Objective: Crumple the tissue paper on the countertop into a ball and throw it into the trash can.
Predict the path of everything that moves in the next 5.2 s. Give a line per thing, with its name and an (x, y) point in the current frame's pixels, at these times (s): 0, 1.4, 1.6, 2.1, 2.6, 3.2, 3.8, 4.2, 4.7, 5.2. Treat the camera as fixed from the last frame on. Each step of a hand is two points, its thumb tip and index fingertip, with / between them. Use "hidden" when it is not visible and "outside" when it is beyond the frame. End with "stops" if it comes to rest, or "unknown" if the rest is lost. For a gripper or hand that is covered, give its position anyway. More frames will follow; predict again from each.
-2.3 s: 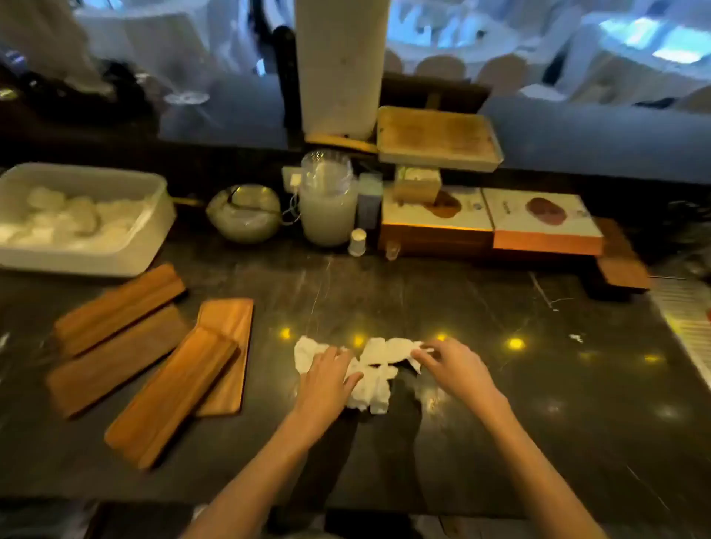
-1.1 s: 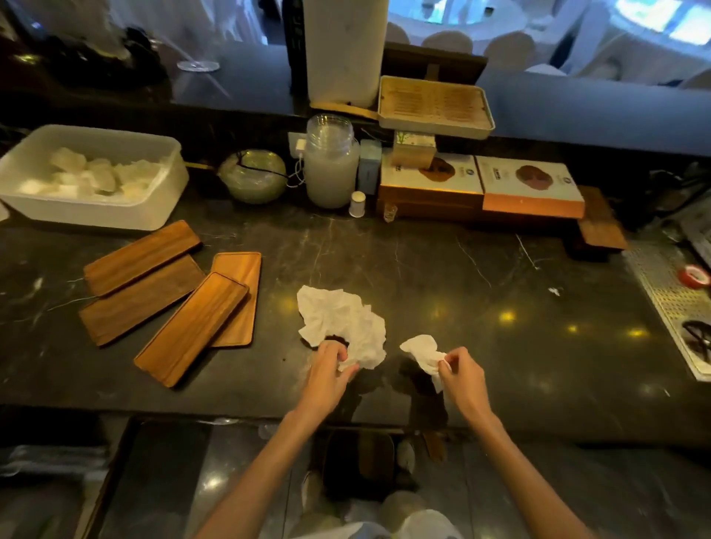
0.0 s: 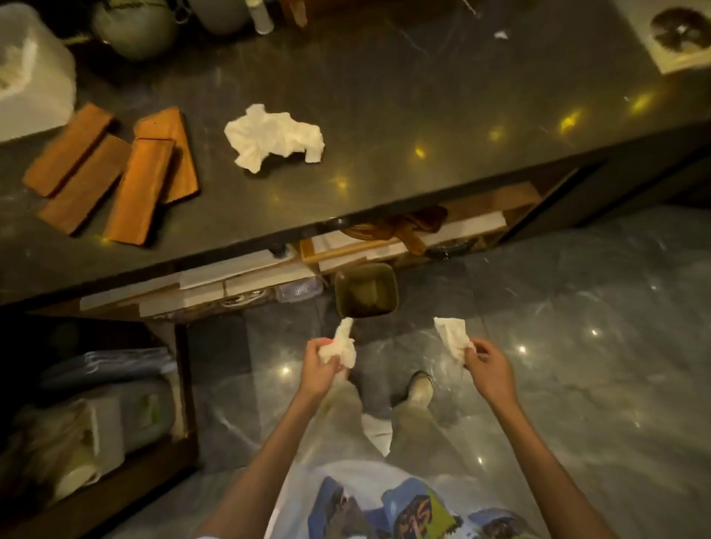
white tissue paper: (452, 337) (374, 299) (375, 299) (377, 301) (377, 301) (377, 301) hidden hidden hidden hidden
white tissue paper: (340, 346) (364, 291) (362, 295) (363, 298) (363, 298) (363, 298) hidden hidden hidden hidden
white tissue paper: (253, 137) (253, 137) (253, 137) (253, 137) (253, 137) (253, 137) (253, 137) (254, 143) (266, 160) (289, 136)
white tissue paper: (302, 138) (302, 138) (302, 138) (302, 138) (302, 138) (302, 138) (302, 138) (285, 135) (297, 145) (351, 136)
left hand: (335, 359)/(330, 344) (361, 295)/(363, 286) (358, 304)/(361, 289) (350, 307)/(355, 304) (355, 288)/(365, 278) (314, 246)/(327, 231) (214, 124)/(227, 122) (249, 133)/(252, 119) (252, 150)/(249, 143) (276, 122)/(278, 113)
right hand: (468, 350)/(462, 345) (375, 306)/(382, 290) (372, 310)/(377, 299) (388, 322)/(388, 323) (447, 302)/(442, 298) (430, 228)/(415, 218) (295, 112)/(289, 110) (286, 126)/(286, 112) (294, 139)/(296, 132) (350, 131)/(349, 126)

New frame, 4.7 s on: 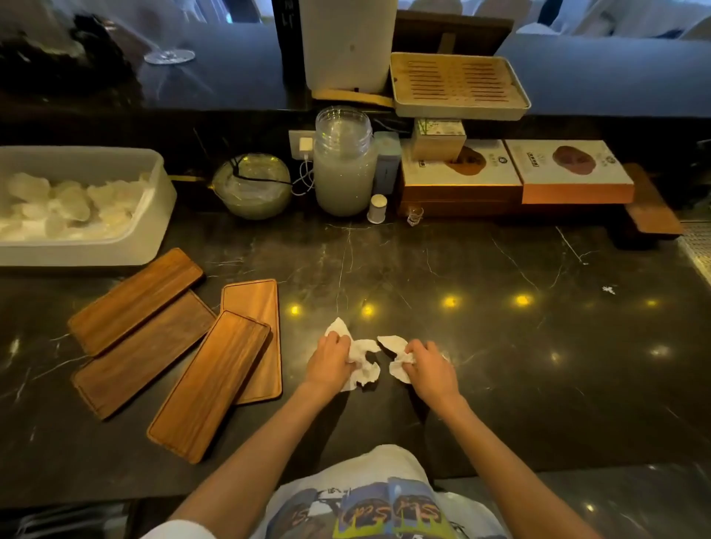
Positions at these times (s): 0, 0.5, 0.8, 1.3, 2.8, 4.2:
white tissue paper: (355, 358) (402, 357) (449, 400) (480, 529) (379, 497) (400, 499)
white tissue paper: (399, 357) (476, 381) (545, 465) outside (425, 521) (424, 508)
left hand: (354, 359)/(349, 345) (403, 355)/(404, 343) (441, 397)/(456, 388) outside/(488, 522) (379, 490)/(381, 484) outside/(397, 537)
right hand: (405, 361)/(407, 350) (486, 389)/(482, 378) (553, 473)/(550, 462) outside (431, 532)/(426, 518) outside

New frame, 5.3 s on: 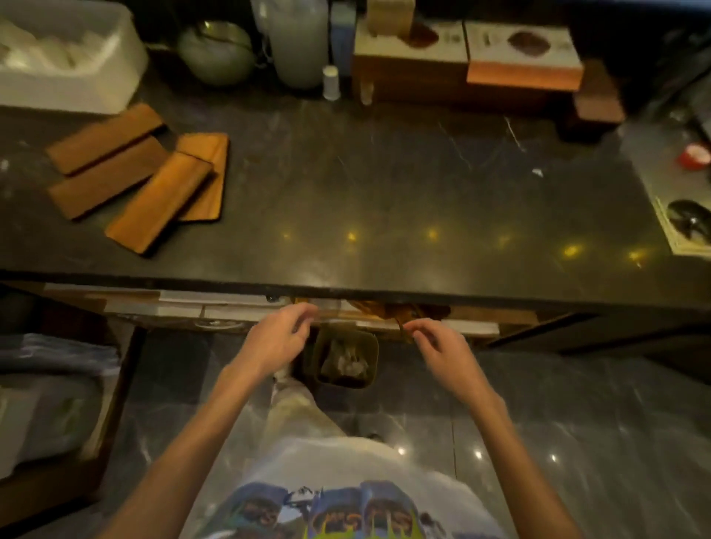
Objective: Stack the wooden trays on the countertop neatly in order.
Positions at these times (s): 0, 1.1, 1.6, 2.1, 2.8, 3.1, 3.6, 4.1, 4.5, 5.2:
brown wooden tray: (160, 201) (177, 216) (214, 214) (383, 252) (388, 264) (391, 269) (422, 282) (422, 282) (422, 282) hidden
light wooden tray: (207, 172) (207, 172) (207, 172) (207, 172) (207, 172) (207, 172) (207, 172) (209, 189) (225, 200) (395, 239)
left hand: (311, 321)/(319, 309) (99, 215)/(94, 227) (133, 212)/(124, 205) (331, 212)/(328, 206) (352, 227)/(342, 214) (366, 244)/(352, 214) (235, 179)/(234, 176) (156, 205)/(141, 215) (157, 206)/(156, 208) (338, 211)/(337, 202)
right hand: (415, 334)/(402, 326) (194, 154)/(196, 151) (255, 163)/(249, 158) (440, 243)/(438, 237) (452, 246)/(455, 234) (430, 259)/(442, 227) (337, 189)/(338, 183) (194, 142)/(195, 125) (242, 147)/(244, 145) (452, 219)/(455, 219)

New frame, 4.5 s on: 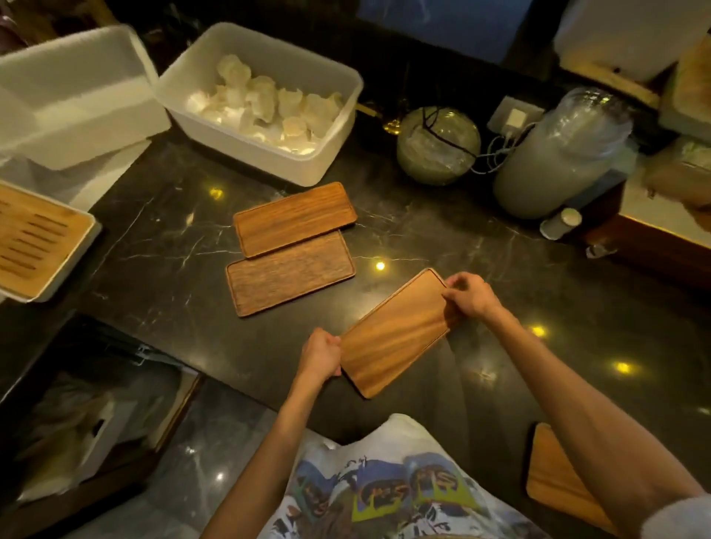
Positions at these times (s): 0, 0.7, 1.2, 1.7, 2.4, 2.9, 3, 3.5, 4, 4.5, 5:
light wooden tray: (397, 332) (611, 486) (611, 494) (611, 494) (638, 501) stops
reddish wooden tray: (294, 219) (294, 219) (294, 219) (294, 219) (294, 219) (294, 219) (297, 218) (381, 270) (585, 478) (622, 493) (614, 493)
left hand: (335, 340)/(335, 346) (552, 445)/(552, 427) (557, 452)/(552, 433) (548, 450)/(547, 440) (402, 326)/(401, 318) (229, 238)/(223, 236) (236, 237)/(237, 237) (313, 279)/(311, 263) (505, 451)/(517, 440) (551, 484)/(557, 470) (561, 486)/(558, 470)
right hand: (443, 290)/(444, 286) outside/(706, 514) outside/(696, 521) (702, 534)/(694, 516) (528, 371)/(528, 356) (355, 215)/(366, 208) (349, 209)/(364, 204) (449, 287)/(448, 290) outside outside outside/(703, 530)

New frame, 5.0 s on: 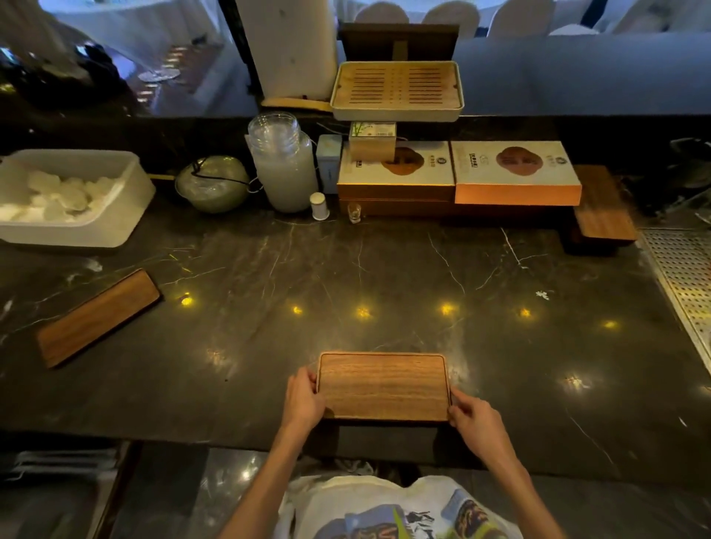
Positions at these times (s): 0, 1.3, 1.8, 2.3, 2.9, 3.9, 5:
light wooden tray: (398, 382) (398, 382) (398, 382) (398, 382) (398, 382) hidden (384, 336)
reddish wooden tray: (383, 386) (386, 388) (386, 388) (386, 388) (386, 388) hidden (384, 340)
dark wooden tray: (99, 317) (99, 317) (104, 313) (120, 319) (276, 327) (381, 390) (385, 365)
left hand: (327, 394)/(320, 382) (237, 346)/(241, 349) (30, 327)/(37, 336) (35, 352)/(41, 351) (192, 329)/(187, 319) (313, 394)/(311, 383) (327, 361)/(317, 335)
right hand: (452, 408)/(447, 383) (325, 329)/(332, 318) (129, 282)/(141, 280) (138, 286)/(149, 281) (314, 323)/(311, 319) (449, 396)/(447, 382) (434, 374)/(447, 351)

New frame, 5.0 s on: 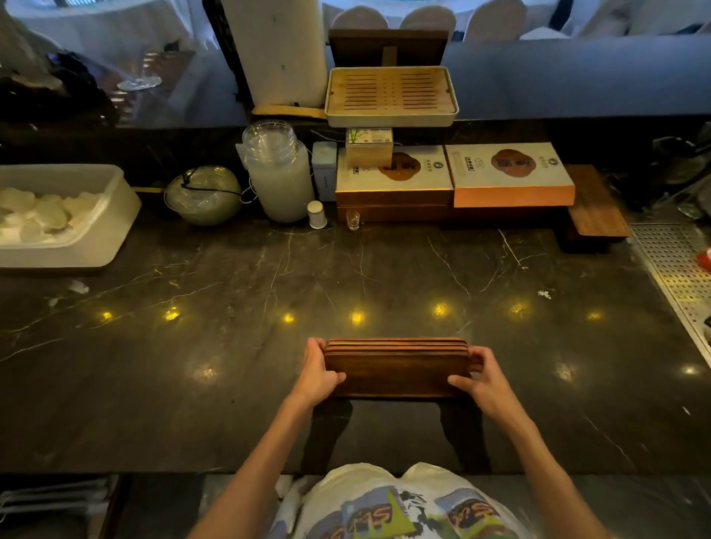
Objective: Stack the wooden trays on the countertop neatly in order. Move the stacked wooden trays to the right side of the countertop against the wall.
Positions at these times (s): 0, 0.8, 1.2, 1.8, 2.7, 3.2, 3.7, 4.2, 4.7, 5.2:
brown wooden tray: (397, 340) (394, 336) (392, 345) (399, 356) hidden hidden hidden hidden hidden hidden
light wooden tray: (397, 345) (394, 343) (393, 352) (400, 362) hidden hidden hidden hidden hidden hidden
reddish wooden tray: (397, 349) (394, 348) (392, 358) (400, 369) hidden hidden hidden hidden hidden hidden
dark wooden tray: (397, 373) (392, 363) (391, 372) (397, 376) (410, 357) (504, 331) (532, 397) outside outside outside
left hand: (341, 375)/(329, 348) (348, 369)/(353, 329) (366, 376)/(366, 339) (363, 380)/(366, 350) (383, 372)/(346, 344) (487, 346)/(449, 325) (509, 398)/(460, 374) outside/(600, 509) outside/(702, 370) (679, 198)/(651, 202)
right hand: (451, 381)/(461, 356) (422, 377)/(434, 317) (405, 377)/(408, 342) (430, 393)/(435, 362) (390, 352)/(407, 332) (522, 230)/(493, 245) (522, 419)/(511, 410) (710, 527)/(658, 488) outside (709, 199)/(693, 200)

